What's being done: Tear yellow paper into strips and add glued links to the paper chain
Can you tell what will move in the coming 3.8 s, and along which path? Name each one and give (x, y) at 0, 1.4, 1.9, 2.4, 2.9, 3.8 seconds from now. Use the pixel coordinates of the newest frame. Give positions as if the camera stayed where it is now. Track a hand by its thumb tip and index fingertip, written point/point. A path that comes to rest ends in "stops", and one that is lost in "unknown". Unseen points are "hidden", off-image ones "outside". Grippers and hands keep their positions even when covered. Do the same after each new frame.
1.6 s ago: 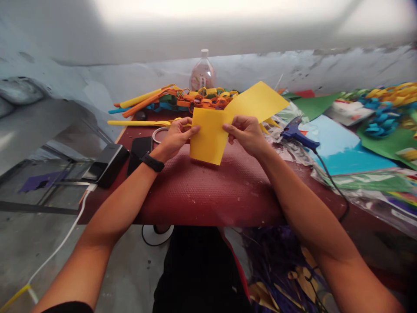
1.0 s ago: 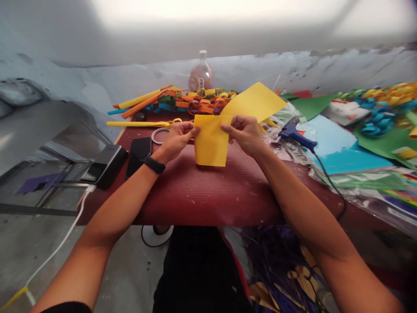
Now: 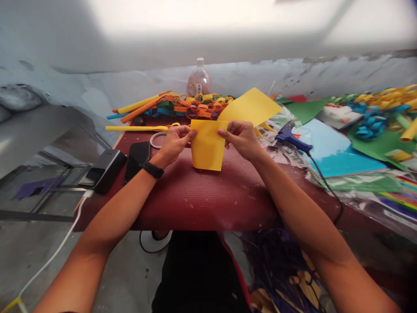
yellow paper sheet: (208, 145) (211, 141) (215, 135) (219, 131) (219, 125) (214, 140)
left hand: (202, 130)/(193, 136) (205, 134)/(198, 140) (206, 140)/(199, 141) (207, 145)/(199, 142) (201, 140)/(195, 137) (194, 138)/(191, 136)
right hand: (217, 132)/(231, 137) (225, 121)/(229, 133) (231, 117)/(233, 130) (237, 112)/(236, 126) (240, 110)/(239, 123) (235, 114)/(239, 116)

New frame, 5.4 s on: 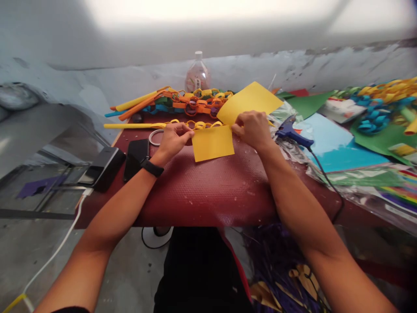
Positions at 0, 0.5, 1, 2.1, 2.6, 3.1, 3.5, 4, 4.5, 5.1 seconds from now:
yellow paper sheet: (213, 143) (208, 147) (208, 139) (207, 132) (208, 134) (207, 134) (202, 127) (210, 141) (200, 132) (196, 127)
left hand: (197, 132)/(190, 134) (201, 135)/(200, 135) (195, 125)/(190, 128) (196, 124)/(194, 127) (198, 126)/(196, 129) (204, 131)/(201, 133) (180, 111)/(178, 117) (206, 132)/(203, 135) (180, 118)/(176, 121) (185, 119)/(180, 120)
right hand: (234, 125)/(235, 129) (203, 133)/(203, 137) (221, 126)/(221, 128) (219, 124)/(219, 127) (217, 123)/(214, 121) (210, 132)/(207, 134) (237, 116)/(236, 118) (205, 132)/(201, 134) (234, 119)/(233, 121) (203, 133)/(203, 140)

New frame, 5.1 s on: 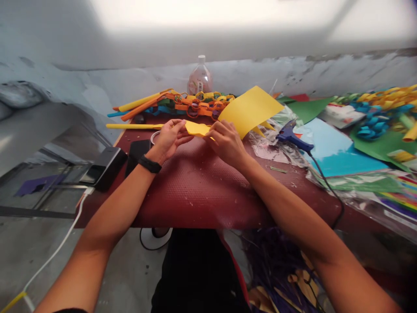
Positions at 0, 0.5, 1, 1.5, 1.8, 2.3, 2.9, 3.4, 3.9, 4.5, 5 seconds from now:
yellow paper sheet: (198, 130) (211, 138) (203, 163) (207, 173) (209, 177) (205, 172) (205, 174) (205, 173) (210, 166) (207, 156) (208, 141)
left hand: (187, 121)/(183, 122) (196, 126)/(194, 125) (197, 140)/(195, 139) (202, 148)/(199, 149) (202, 153)/(199, 155) (198, 136)/(192, 139) (202, 146)/(197, 151) (202, 143)/(201, 148) (202, 142)/(200, 145) (198, 137)/(191, 138) (190, 127)/(184, 131)
right hand: (204, 136)/(205, 142) (217, 124)/(223, 134) (217, 132)/(223, 129) (204, 149)/(207, 151) (204, 151)/(207, 153) (205, 148)/(207, 150) (204, 148)/(206, 150) (202, 146)/(207, 149) (207, 141)/(209, 143) (216, 133)/(218, 129) (220, 126)/(222, 122)

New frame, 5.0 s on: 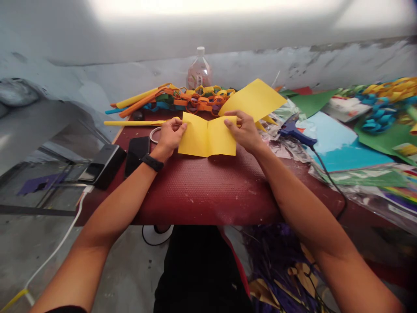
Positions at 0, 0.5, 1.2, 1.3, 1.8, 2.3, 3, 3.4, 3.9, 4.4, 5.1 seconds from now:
yellow paper sheet: (208, 136) (204, 128) (202, 126) (202, 126) (198, 122) (204, 125) (206, 121) (208, 125) (204, 151) (202, 156) (202, 156)
left hand: (189, 123)/(183, 127) (173, 119)/(172, 123) (187, 128)/(179, 121) (186, 127)/(178, 120) (187, 125)/(186, 119) (204, 134)/(199, 121) (201, 126)/(197, 124) (201, 136)/(205, 128) (192, 147)/(199, 142) (174, 126)/(179, 119) (172, 127)/(176, 117)

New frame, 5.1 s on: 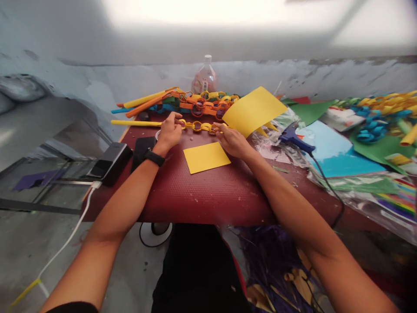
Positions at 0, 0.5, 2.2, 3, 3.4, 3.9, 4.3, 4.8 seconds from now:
yellow paper sheet: (255, 110) (255, 110) (255, 110) (257, 100) (244, 96) (199, 113) (207, 131) (206, 114)
left hand: (178, 128)/(182, 119) (177, 129)/(182, 118) (158, 119)/(158, 109) (166, 119)/(166, 110) (177, 117)/(174, 111) (205, 129)/(204, 118) (201, 124)/(203, 120) (184, 103)/(195, 113)
right hand: (216, 133)/(212, 124) (213, 135)/(207, 123) (192, 131)/(185, 120) (245, 123)/(243, 112) (247, 98)/(244, 102) (195, 122)/(201, 126) (206, 106)/(204, 108) (221, 111)/(227, 110)

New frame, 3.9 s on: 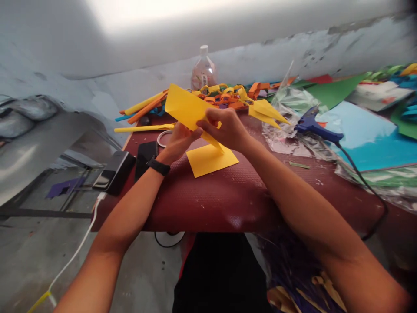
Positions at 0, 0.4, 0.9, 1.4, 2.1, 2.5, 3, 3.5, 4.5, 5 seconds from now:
yellow paper sheet: (192, 113) (204, 131) (203, 113) (223, 138) (213, 132) (215, 138) (214, 132) (214, 135) (216, 140) (216, 140)
left hand: (204, 129)/(203, 116) (200, 124)/(203, 119) (179, 103)/(193, 112) (192, 117)/(198, 125) (190, 109)/(197, 126) (208, 131)/(203, 130) (209, 127)/(199, 126) (207, 125)/(201, 128) (206, 124)/(199, 130) (206, 123)/(197, 132)
right hand: (194, 122)/(200, 126) (201, 103)/(202, 106) (221, 106)/(228, 104) (230, 116)/(231, 119) (223, 126)/(225, 105) (221, 122)/(223, 107) (222, 119)/(223, 128) (224, 118)/(226, 131) (224, 112)/(229, 123) (228, 113)/(231, 126)

